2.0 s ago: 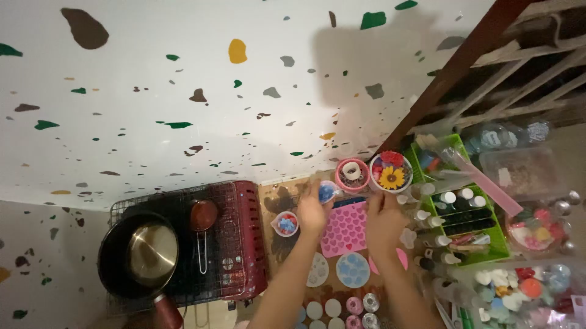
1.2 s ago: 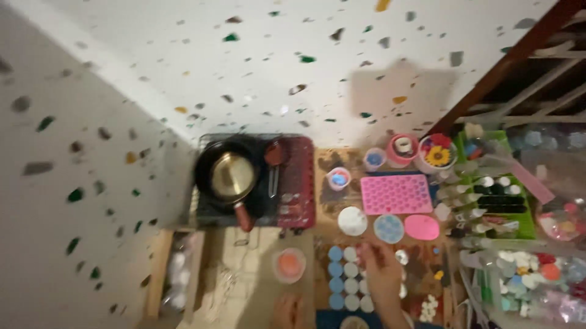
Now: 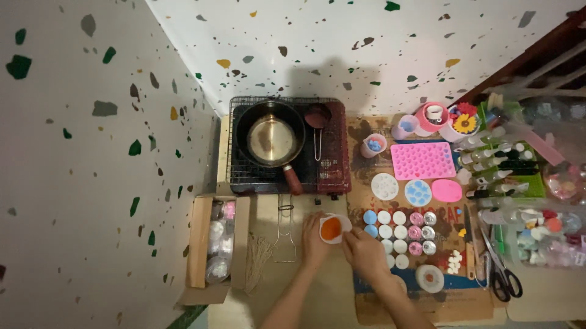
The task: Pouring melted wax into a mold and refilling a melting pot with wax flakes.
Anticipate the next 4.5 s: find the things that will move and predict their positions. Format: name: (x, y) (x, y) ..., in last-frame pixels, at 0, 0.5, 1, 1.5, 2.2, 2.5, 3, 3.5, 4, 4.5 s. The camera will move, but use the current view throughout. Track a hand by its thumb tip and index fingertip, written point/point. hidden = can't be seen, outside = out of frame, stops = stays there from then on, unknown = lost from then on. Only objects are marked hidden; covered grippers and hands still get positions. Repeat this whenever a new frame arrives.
translucent pouring cup of orange wax: (331, 228) (333, 230) (463, 262) (574, 309) outside outside outside outside outside outside
thin metal stirring tool: (339, 232) (341, 230) (501, 265) outside outside outside outside outside outside outside
left hand: (335, 235)/(326, 214) (339, 240)/(327, 216) (497, 292)/(489, 234) outside outside outside outside outside outside outside
right hand: (344, 240)/(347, 235) (341, 241)/(346, 238) (521, 292)/(520, 266) outside outside outside outside outside outside outside

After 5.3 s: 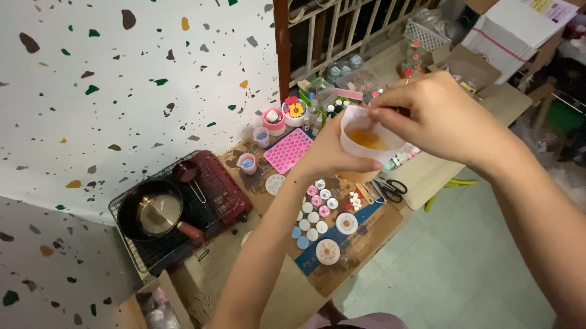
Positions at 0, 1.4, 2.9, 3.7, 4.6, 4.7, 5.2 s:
translucent pouring cup of orange wax: (370, 135) (358, 200) (373, 200) (348, 210) (323, 223) (307, 229) (255, 239)
thin metal stirring tool: (372, 126) (401, 202) (379, 202) (354, 206) (335, 221) (313, 227) (330, 232)
left hand: (372, 167)/(373, 120) (369, 191)/(346, 178) (384, 223)/(373, 180) (362, 223)/(341, 190) (335, 230)/(313, 205) (320, 233)/(298, 215) (268, 240)/(245, 235)
right hand: (381, 115)/(378, 109) (438, 242)/(423, 219) (391, 218)/(387, 215) (385, 226)/(370, 210) (356, 228)/(344, 221) (336, 230)/(328, 222) (345, 232)/(339, 231)

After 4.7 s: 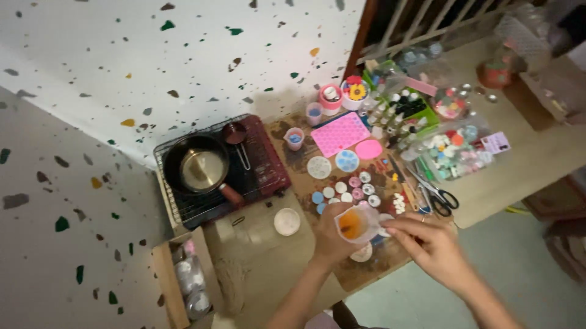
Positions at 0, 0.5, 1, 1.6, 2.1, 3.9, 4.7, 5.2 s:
translucent pouring cup of orange wax: (356, 224) (286, 216) (288, 222) (286, 220) (292, 224) (400, 322) (428, 247) (414, 244)
thin metal stirring tool: (368, 226) (370, 230) (328, 230) (347, 163) (326, 117) hidden (321, 113) (321, 113)
left hand: (368, 231)/(351, 207) (299, 220)/(278, 209) (300, 226)/(280, 212) (298, 229)/(280, 208) (293, 238)/(288, 215) outside/(364, 281) unknown
right hand: (394, 235)/(387, 225) (386, 234)/(378, 230) (325, 233)/(322, 228) (351, 159)/(348, 157) (334, 120)/(338, 114) outside/(408, 294) (434, 250)/(439, 244) (421, 246)/(425, 241)

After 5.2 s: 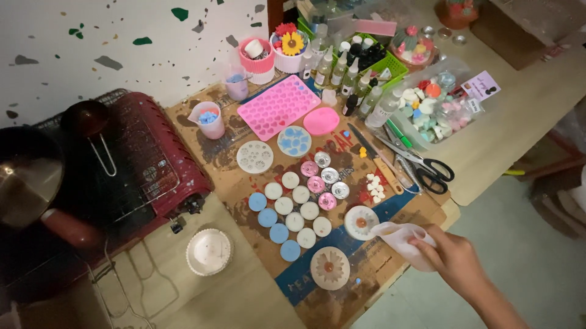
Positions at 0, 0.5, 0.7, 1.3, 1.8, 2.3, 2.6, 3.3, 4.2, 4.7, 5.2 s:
translucent pouring cup of orange wax: (407, 243) (400, 242) (400, 241) (399, 244) (397, 234) (399, 232) (401, 232) (402, 232) (405, 234) (405, 235) (418, 244)
right hand: (417, 245)/(421, 236) (410, 244)/(416, 234) (408, 242)/(415, 232) (412, 246)/(418, 240) (405, 234)/(410, 227) (408, 232)/(411, 218) (410, 231)/(413, 220) (412, 231)/(417, 222) (413, 233)/(417, 225) (412, 234)/(416, 222) (431, 248)/(432, 239)

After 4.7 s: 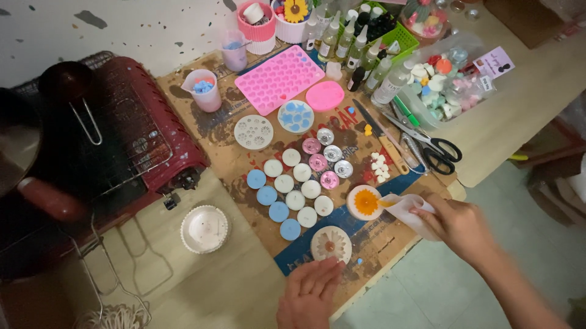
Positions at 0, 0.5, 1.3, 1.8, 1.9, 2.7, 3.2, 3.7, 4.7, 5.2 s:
translucent pouring cup of orange wax: (412, 214) (426, 223) (388, 267) (370, 259) (370, 259) (371, 255) (366, 243) (366, 243) (364, 251) (356, 255)
left hand: (286, 287)/(315, 265) (294, 288)/(307, 271) (278, 294)/(289, 279) (254, 312)/(282, 278) (258, 311)/(283, 278) (266, 303)/(287, 277) (258, 313)/(285, 280) (259, 311)/(286, 281) (261, 308)/(287, 279) (251, 318)/(280, 283)
right hand: (420, 212)/(425, 201) (440, 226)/(441, 218) (407, 280)/(402, 257) (391, 270)/(385, 250) (392, 272)/(384, 251) (393, 268)/(387, 251) (387, 252)/(382, 236) (387, 254)/(382, 237) (387, 262)/(378, 244) (384, 264)/(369, 249)

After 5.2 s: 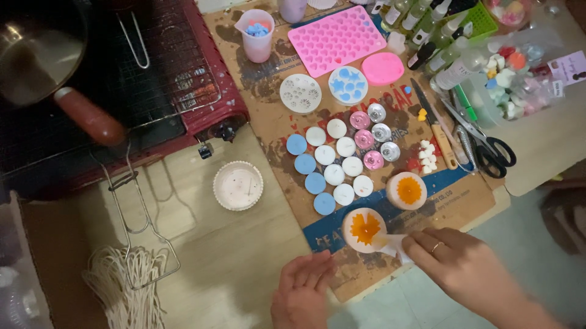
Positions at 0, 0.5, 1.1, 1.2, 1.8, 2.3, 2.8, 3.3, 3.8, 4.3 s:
translucent pouring cup of orange wax: (394, 246) (385, 232) (404, 252) (409, 256) (452, 292) (411, 242) (393, 235) (396, 233) stops
left hand: (276, 289)/(308, 259) (286, 286)/(308, 261) (296, 278)/(314, 264) (291, 280)/(312, 264) (307, 286)/(332, 272) (298, 306)/(324, 283) (297, 310)/(318, 292) (302, 310)/(323, 289) (298, 313)/(325, 288) (295, 314)/(322, 286)
right hand: (424, 260)/(412, 242) (416, 241)/(400, 226) (428, 263)/(425, 250) (428, 265)/(428, 252) (494, 314)/(484, 289) (443, 262)/(435, 238) (426, 244)/(416, 227) (435, 241)/(419, 226) (434, 243)/(417, 224) (434, 241)/(411, 218)

